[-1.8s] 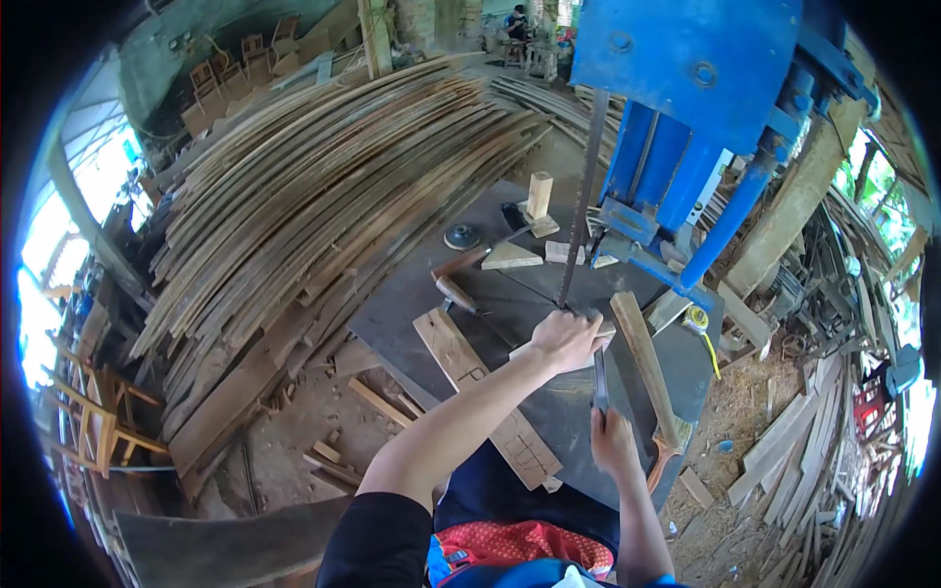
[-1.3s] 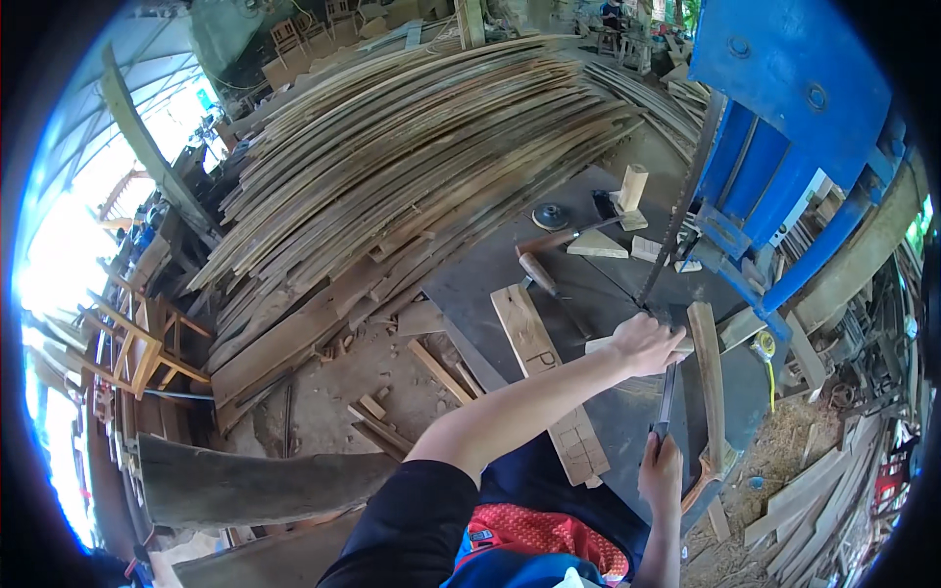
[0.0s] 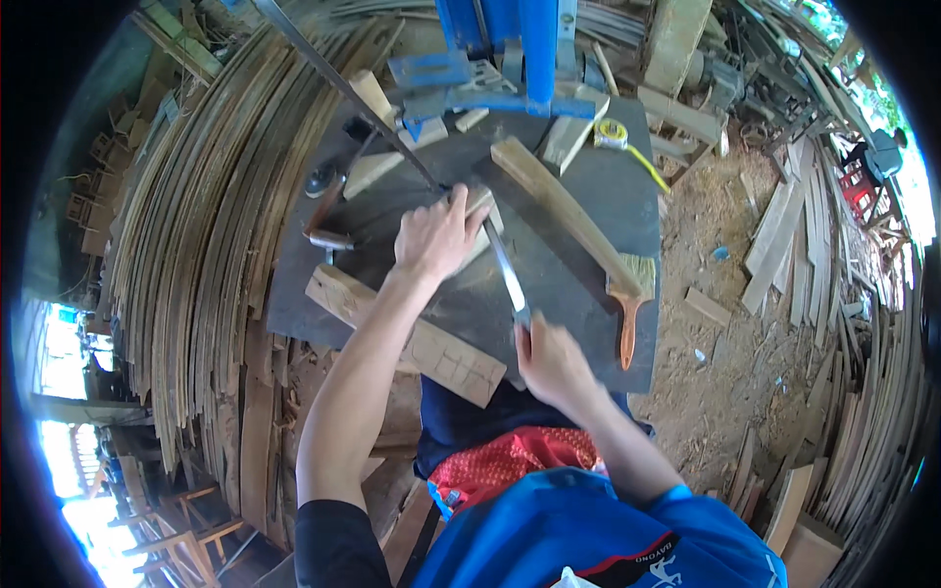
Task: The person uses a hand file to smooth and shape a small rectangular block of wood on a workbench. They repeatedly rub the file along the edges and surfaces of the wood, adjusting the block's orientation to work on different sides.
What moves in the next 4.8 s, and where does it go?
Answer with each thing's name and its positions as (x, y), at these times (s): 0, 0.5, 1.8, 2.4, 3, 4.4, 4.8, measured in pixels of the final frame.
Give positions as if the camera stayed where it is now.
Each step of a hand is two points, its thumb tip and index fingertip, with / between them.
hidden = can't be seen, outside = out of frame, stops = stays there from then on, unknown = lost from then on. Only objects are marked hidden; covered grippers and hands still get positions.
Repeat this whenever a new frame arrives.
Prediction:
hand saw with narrow steel blade and black handle: (513, 291) (513, 248) (522, 236) (513, 240) (523, 286) (487, 248) (499, 256)
left hand: (483, 209)/(456, 198) (497, 210)/(475, 199) (516, 218)/(498, 192) (501, 211)/(478, 199) (483, 217)/(459, 203) (465, 211)/(437, 205) (491, 239)/(467, 221)
right hand: (518, 329)/(530, 330) (526, 289)/(541, 300) (524, 270)/(541, 284) (519, 275)/(537, 285) (529, 320)/(541, 325) (496, 287)/(509, 290) (501, 287)/(518, 292)

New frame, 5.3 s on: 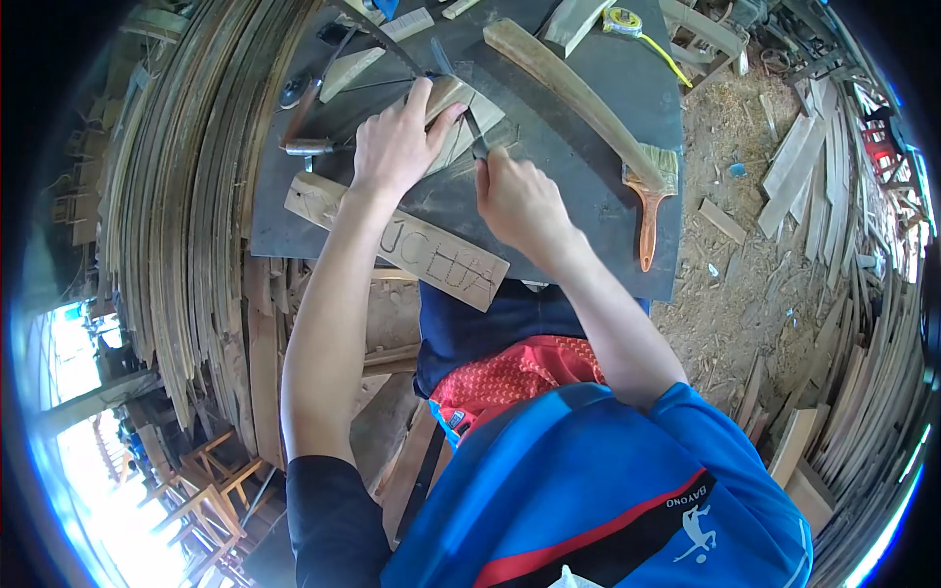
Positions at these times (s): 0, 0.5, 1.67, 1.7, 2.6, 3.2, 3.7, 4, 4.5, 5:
hand saw with narrow steel blade and black handle: (472, 126) (480, 169) (520, 147) (513, 142) (528, 134) (504, 123) (510, 109) (503, 121) (498, 123) (517, 127)
left hand: (461, 106)/(425, 101) (449, 110)/(412, 107) (436, 118)/(402, 118) (440, 119)/(405, 118) (466, 120)/(431, 124) (460, 122)/(427, 116) (491, 128)/(459, 115) (476, 106)/(446, 99) (480, 98)/(447, 94) (511, 123)/(481, 103)
right hand: (483, 167)/(500, 176) (493, 215)/(509, 217) (542, 199)/(559, 206) (533, 193)/(550, 199) (546, 169)/(565, 178) (527, 168)/(552, 180) (532, 153)/(556, 165) (524, 158)/(548, 166) (516, 168)/(534, 176) (534, 161)/(554, 176)

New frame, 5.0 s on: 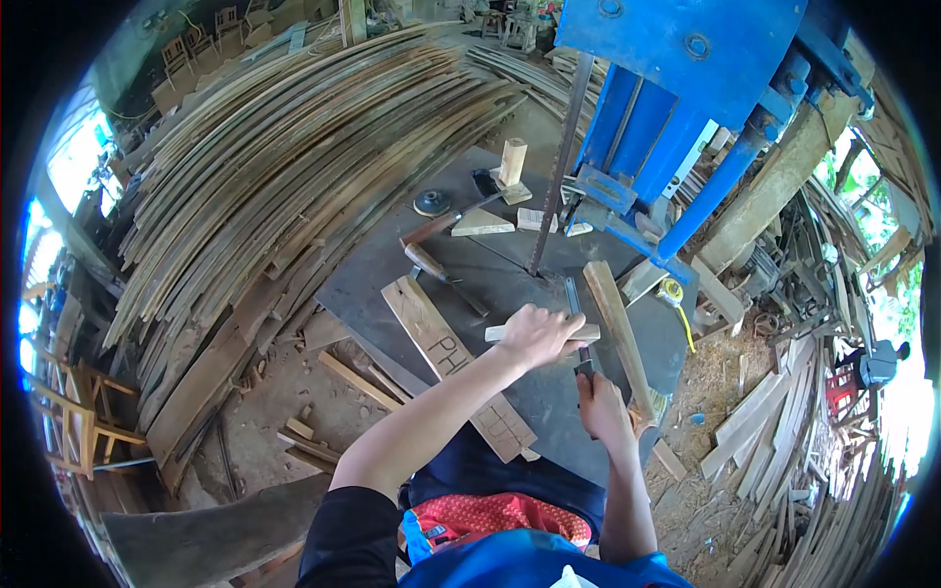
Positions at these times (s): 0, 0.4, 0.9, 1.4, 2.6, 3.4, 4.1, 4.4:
hand saw with narrow steel blade and black handle: (582, 347) (584, 357) (573, 371) (578, 377) (595, 381) (574, 347) (566, 359) (577, 350)
small pale wooden block with pencil lines: (550, 335) (544, 341) (536, 325) (541, 329) (541, 350) (539, 334) (537, 319) (541, 334)
left hand: (583, 343)/(569, 319) (578, 351)/(568, 321) (563, 319)/(541, 303) (568, 328)/(547, 308) (573, 360)/(556, 336) (572, 331)/(553, 310) (561, 320)/(539, 305) (573, 332)/(554, 315)
right hand: (584, 375)/(587, 390) (587, 385)/(592, 396) (575, 408)/(584, 419) (580, 409)/(588, 420) (600, 413)/(608, 426) (577, 379)/(582, 387) (571, 394)/(574, 400) (580, 382)/(585, 388)

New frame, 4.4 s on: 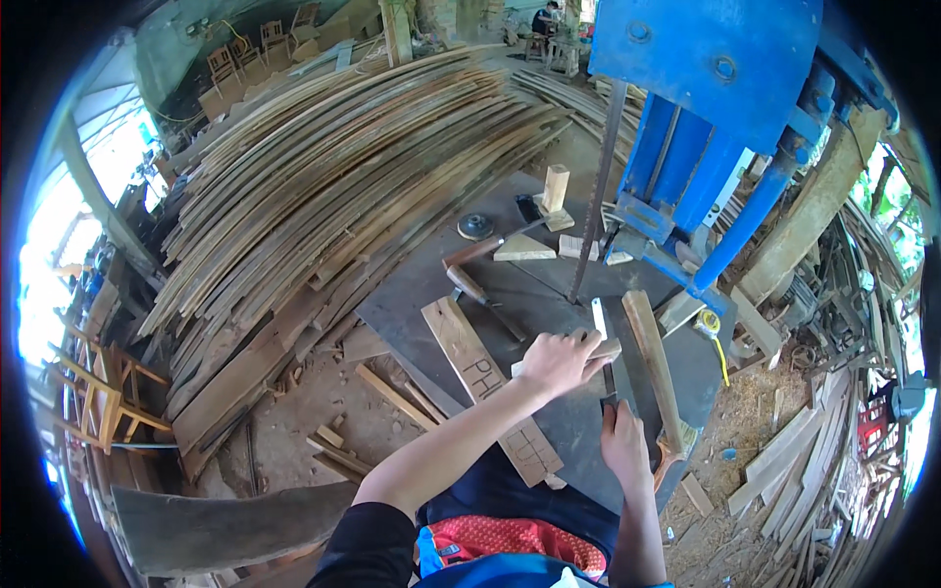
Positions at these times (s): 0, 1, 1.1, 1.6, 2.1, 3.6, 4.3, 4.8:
hand saw with narrow steel blade and black handle: (609, 376) (609, 358) (608, 364) (606, 363) (603, 373) (600, 377) (607, 397) (604, 364)
right hand: (609, 408)/(614, 415) (609, 383)/(612, 393) (606, 392)/(609, 402) (605, 391)/(606, 400) (600, 406)/(603, 410) (600, 410)/(602, 415) (605, 422)/(607, 426) (598, 401)/(602, 408)

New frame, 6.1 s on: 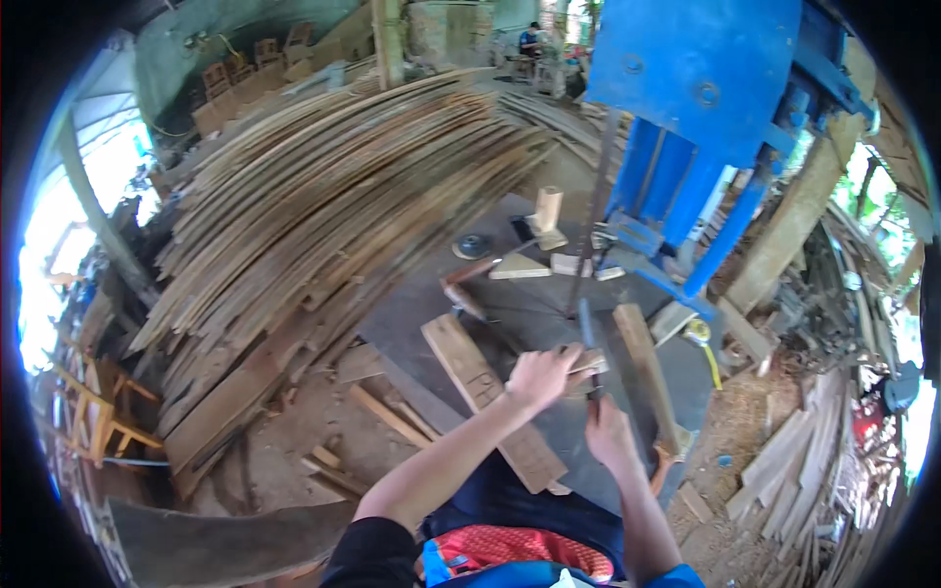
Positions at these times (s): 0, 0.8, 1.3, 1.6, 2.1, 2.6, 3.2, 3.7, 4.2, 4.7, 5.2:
hand saw with narrow steel blade and black handle: (594, 370) (604, 406) (604, 380) (605, 381) (595, 403) (589, 368) (595, 360) (589, 391) (582, 392) (590, 396) (592, 417)
small pale wooden block with pencil lines: (568, 375) (574, 365) (575, 376) (571, 375) (572, 359) (579, 356) (581, 354) (574, 358) (570, 355) (578, 351) (571, 368)
left hand: (589, 372)/(572, 350) (598, 366)/(582, 345) (605, 379)/(594, 358) (601, 381)/(591, 357) (593, 360)/(575, 344) (592, 356)/(574, 337) (597, 352)/(573, 328) (593, 345)/(569, 314) (584, 345)/(558, 320) (591, 345)/(568, 320) (586, 358)/(561, 331)
right hand: (592, 402)/(597, 407) (602, 437)/(604, 441) (599, 417)/(603, 422) (600, 413)/(599, 420) (591, 418)/(587, 426) (583, 395)/(584, 403) (585, 389)/(584, 398) (583, 407)/(584, 415) (574, 420)/(573, 432) (588, 429)/(589, 445) (590, 454)/(597, 467)

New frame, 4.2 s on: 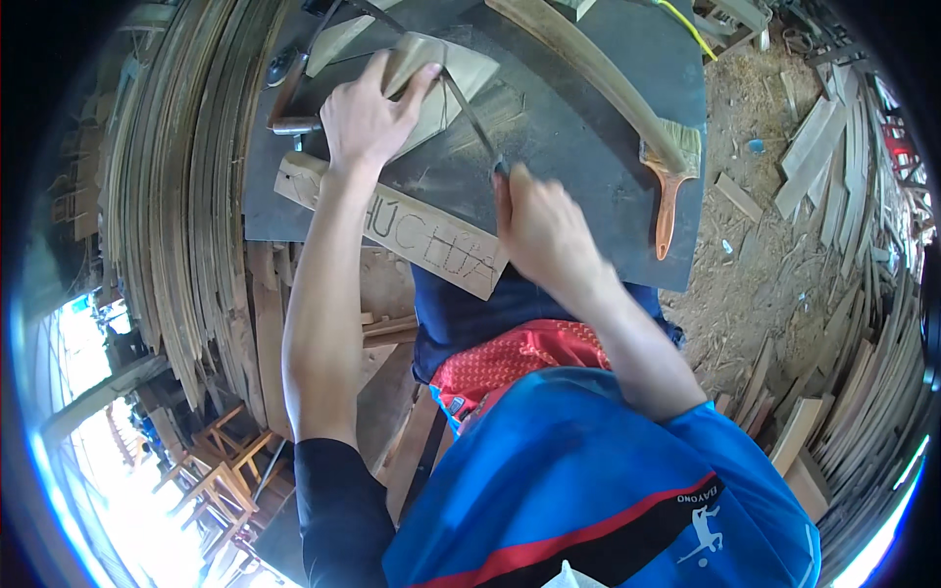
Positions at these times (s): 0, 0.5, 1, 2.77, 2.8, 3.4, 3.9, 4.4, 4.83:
hand saw with narrow steel blade and black handle: (479, 129) (491, 130) (509, 160) (529, 218) (530, 218) (542, 205) (540, 208) (543, 191) (526, 184)
small pale wooden block with pencil lines: (432, 91) (439, 80) (441, 108) (417, 195) (417, 196) (423, 163) (420, 139) (416, 126) (416, 123)
left hand: (436, 70)/(388, 62) (447, 62)/(401, 53) (449, 84)/(399, 73) (379, 164)/(381, 171) (380, 164)/(381, 172) (402, 156)/(384, 154) (429, 153)/(402, 138) (423, 117)/(393, 113) (421, 115)/(399, 106)
right hand: (487, 175)/(502, 188) (511, 180)/(531, 199) (533, 217)/(558, 228) (575, 276)/(593, 276) (575, 277)/(592, 277) (576, 268)/(589, 271) (573, 270)/(588, 275) (572, 250)/(588, 260) (556, 241)/(574, 253)

